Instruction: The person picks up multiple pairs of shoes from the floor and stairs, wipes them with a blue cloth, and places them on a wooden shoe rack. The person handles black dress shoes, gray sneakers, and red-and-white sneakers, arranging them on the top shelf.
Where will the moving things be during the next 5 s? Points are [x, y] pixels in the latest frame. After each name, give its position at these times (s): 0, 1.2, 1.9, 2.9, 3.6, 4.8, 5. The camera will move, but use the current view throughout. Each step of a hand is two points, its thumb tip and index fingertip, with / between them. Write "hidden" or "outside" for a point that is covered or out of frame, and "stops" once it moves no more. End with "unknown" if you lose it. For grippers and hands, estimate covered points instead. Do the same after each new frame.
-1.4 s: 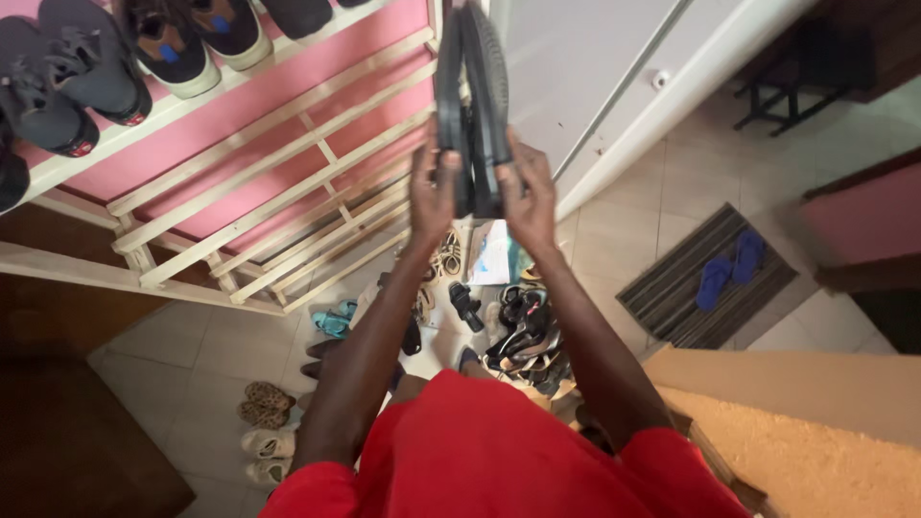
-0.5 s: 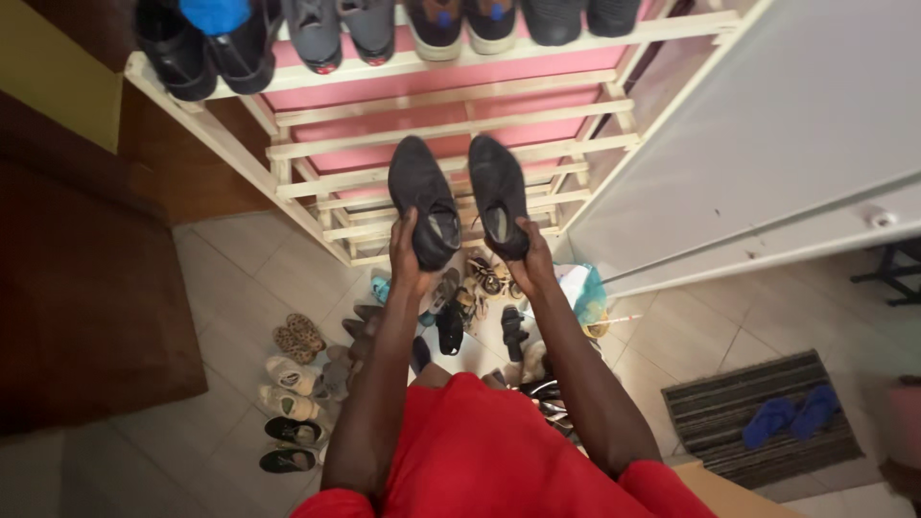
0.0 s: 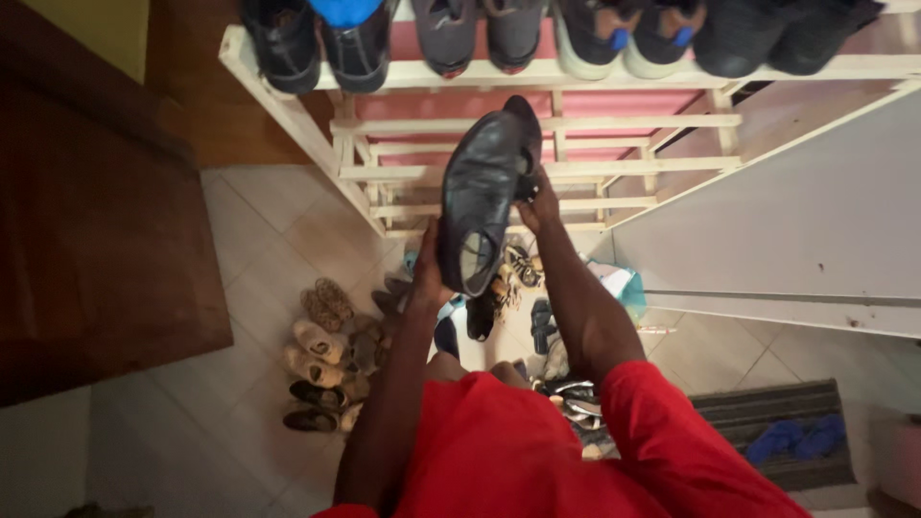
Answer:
black leather dress shoe: [479, 199] [311, 66] [443, 53] [580, 59] outside [630, 108] [647, 69]
black leather dress shoe: [525, 141] hidden [552, 140] stops
blue cloth: [345, 10] outside outside outside [638, 88] outside outside
left hand: [431, 223]/[460, 215] [283, 144]/[307, 104] [390, 101]/[411, 92] [516, 26]/[548, 19] [568, 56]/[618, 69] [585, 66]/[631, 49] [576, 62]/[633, 37]
right hand: [538, 168]/[531, 157] outside outside outside [590, 164]/[594, 142] [691, 19]/outside [784, 9]/outside

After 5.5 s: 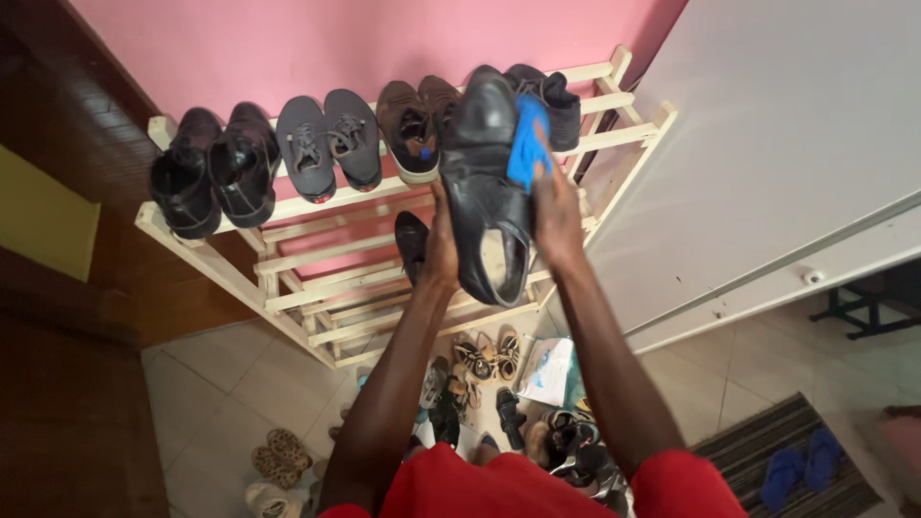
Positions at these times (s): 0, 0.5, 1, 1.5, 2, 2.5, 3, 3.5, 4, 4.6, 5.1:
black leather dress shoe: [484, 184] [488, 174] [458, 131] [465, 126] [477, 168] [442, 185] [434, 190] [638, 160] [611, 90] [592, 92] [596, 95]
blue cloth: [528, 144] [523, 172] [543, 213] [488, 218] [514, 110] [507, 142] [481, 315] [594, 255] [606, 171] [592, 168] [598, 174]
black knit sneaker with green insole: [555, 108] [555, 108] [555, 108] [555, 108] [555, 108] [555, 108] [555, 108] [555, 108] [576, 85] [561, 79] [558, 84]
black knit sneaker with green insole: [479, 96] [479, 96] [479, 96] [479, 96] [479, 96] [479, 96] [479, 96] [479, 96] [538, 79] [512, 86] [503, 96]
left hand: [431, 188]/[481, 172] [440, 175]/[459, 163] [391, 151]/[440, 133] [418, 152]/[433, 189] [441, 164]/[461, 164] [388, 180]/[439, 172] [377, 196]/[418, 178] [595, 159]/[612, 177] [578, 116]/[574, 95] [566, 111]/[570, 95] [580, 132]/[567, 110]
right hand: [540, 165]/[541, 130] [515, 206]/[522, 166] [549, 241]/[529, 236] [473, 261]/[479, 219] [521, 175]/[502, 130] [518, 208]/[504, 167] [487, 291]/[503, 310] [599, 227]/[638, 211] [604, 134]/[621, 116] [589, 137]/[632, 98] [595, 138]/[610, 118]

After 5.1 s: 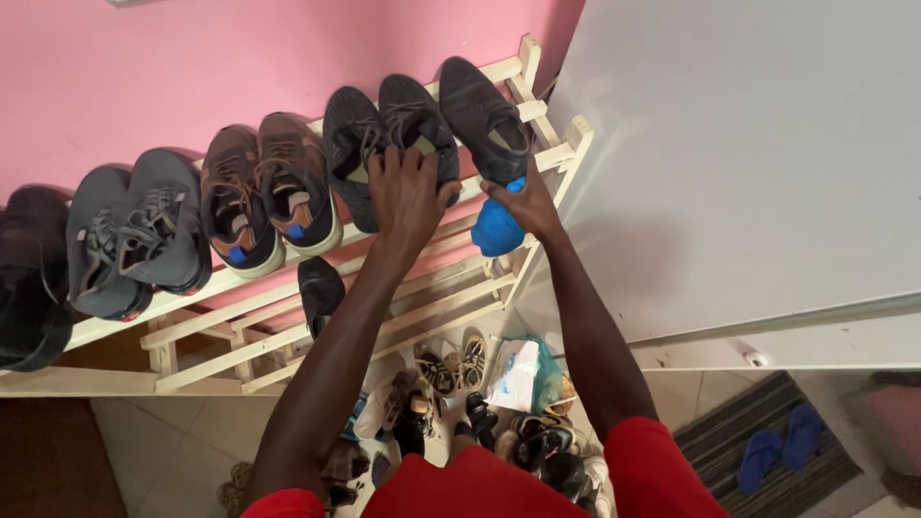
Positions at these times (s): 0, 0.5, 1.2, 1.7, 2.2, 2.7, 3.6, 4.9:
black leather dress shoe: [485, 119] [487, 117] [444, 157] stops
black leather dress shoe: [321, 292] [321, 292] [321, 292] [329, 323] [387, 329] [419, 301] [444, 288] [402, 313]
blue cloth: [498, 224] [496, 220] [490, 245] [388, 352] [407, 352] [429, 362] [459, 380] [377, 332]
black knit sneaker with green insole: [419, 129] [424, 134] [379, 187] stops
black knit sneaker with green insole: [355, 151] [334, 184] stops
left hand: [456, 190]/[433, 166] [460, 177]/[436, 165] [427, 295]/[415, 290] [316, 350]/[304, 349] [339, 363]/[332, 356] [364, 340]/[369, 335] [354, 361]/[372, 371] [412, 394]/[433, 378]
right hand: [485, 183]/[506, 149] [487, 177]/[500, 147] [496, 209]/[524, 174] [384, 323]/[394, 313] [404, 318]/[413, 313] [433, 327]/[443, 317] [439, 433]/[496, 369] [376, 416]/[369, 357]

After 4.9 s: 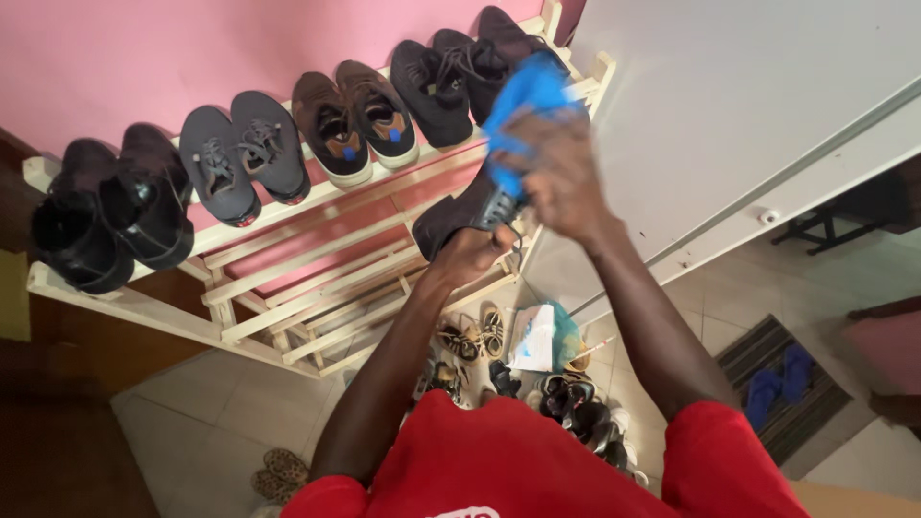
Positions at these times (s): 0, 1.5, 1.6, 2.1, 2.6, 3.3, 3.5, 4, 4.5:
black leather dress shoe: [472, 206] [437, 167] [435, 168] [458, 131] [474, 184] [452, 126] [460, 128] [454, 160] [275, 163]
blue cloth: [525, 112] [472, 170] [478, 169] [448, 187] [540, 105] [471, 243] [501, 238] [474, 248] [381, 72]
left hand: [506, 236]/[509, 246] [452, 186]/[487, 146] [452, 185]/[486, 144] [516, 213]/[466, 157] [523, 245]/[511, 184] [434, 165]/[455, 138] [426, 165]/[451, 142] [431, 199]/[442, 187] [277, 212]/[285, 175]
right hand: [529, 170]/[501, 160] [469, 227]/[455, 191] [475, 203]/[464, 168] [425, 226]/[449, 162] [580, 89]/[537, 83] [477, 243]/[465, 218] [504, 211]/[467, 192] [469, 213]/[449, 208] [367, 70]/[408, 39]

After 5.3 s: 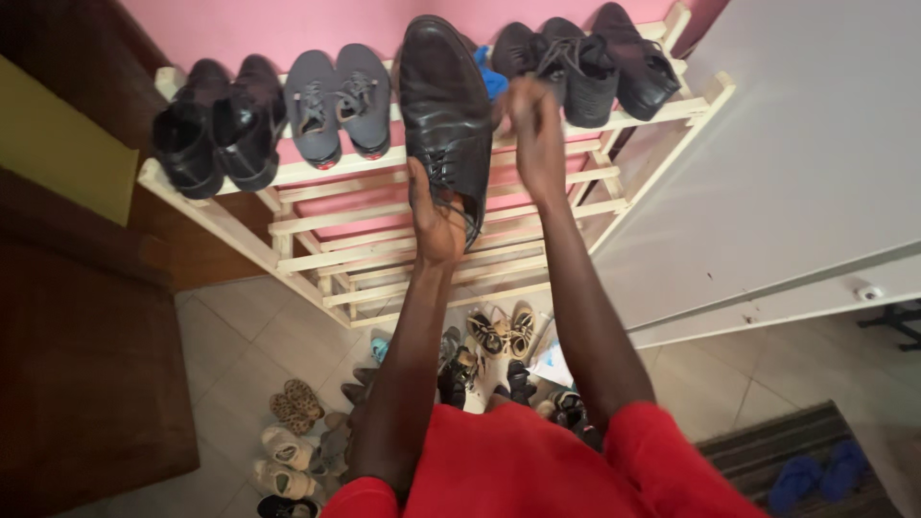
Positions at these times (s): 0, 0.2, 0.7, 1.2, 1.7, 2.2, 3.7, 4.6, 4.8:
black leather dress shoe: [635, 60] [635, 60] [635, 60] [650, 43] [644, 47] [635, 51] [644, 38] [636, 38] [650, 40]
black leather dress shoe: [446, 127] [507, 116] [747, 101] [733, 36] [691, 47] [685, 51] stops
left hand: [409, 168]/[433, 135] [466, 151]/[499, 127] [721, 189]/[712, 186] [646, 112]/[654, 74] [663, 120]/[657, 86] [661, 113]/[656, 86] [641, 116]/[667, 54] [642, 118]/[647, 54] [653, 119]/[629, 57]
right hand: [517, 101]/[512, 87] [515, 227]/[549, 155] [778, 187]/[795, 146] [767, 67]/[772, 42] [692, 83]/[715, 60] [708, 80]/[725, 60] [674, 104]/[728, 63] [662, 101]/[716, 58] [668, 101]/[723, 69]

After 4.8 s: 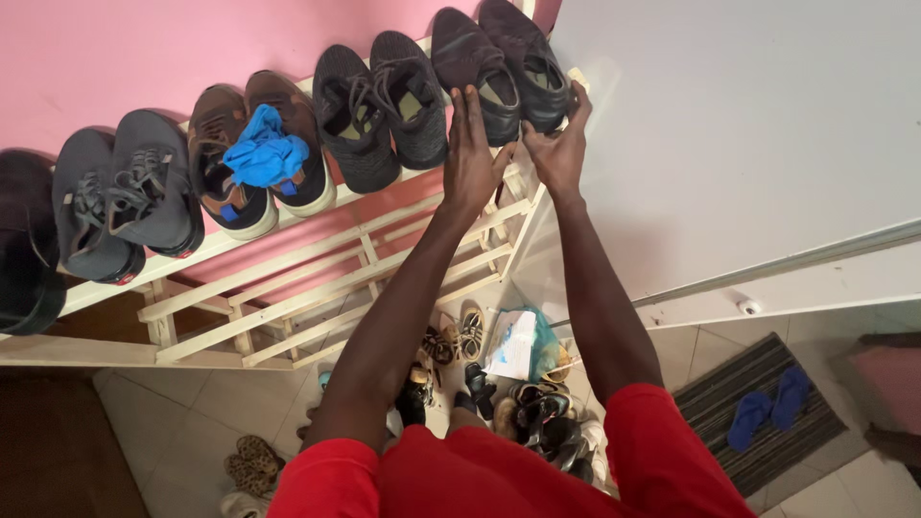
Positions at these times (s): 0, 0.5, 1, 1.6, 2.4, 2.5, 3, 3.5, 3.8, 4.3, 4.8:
black lace-up sneaker: hidden hidden hidden [599, 500] [599, 500] [599, 500] [599, 500] [599, 500] [599, 500] outside outside
left hand: [513, 145]/[465, 87] [519, 130]/[464, 87] [516, 276]/[473, 222] [457, 389]/[449, 337] outside outside outside outside outside outside outside
right hand: [523, 125]/[575, 82] [538, 124]/[564, 107] [522, 251]/[535, 236] [463, 385]/[468, 371] outside outside outside outside outside outside outside

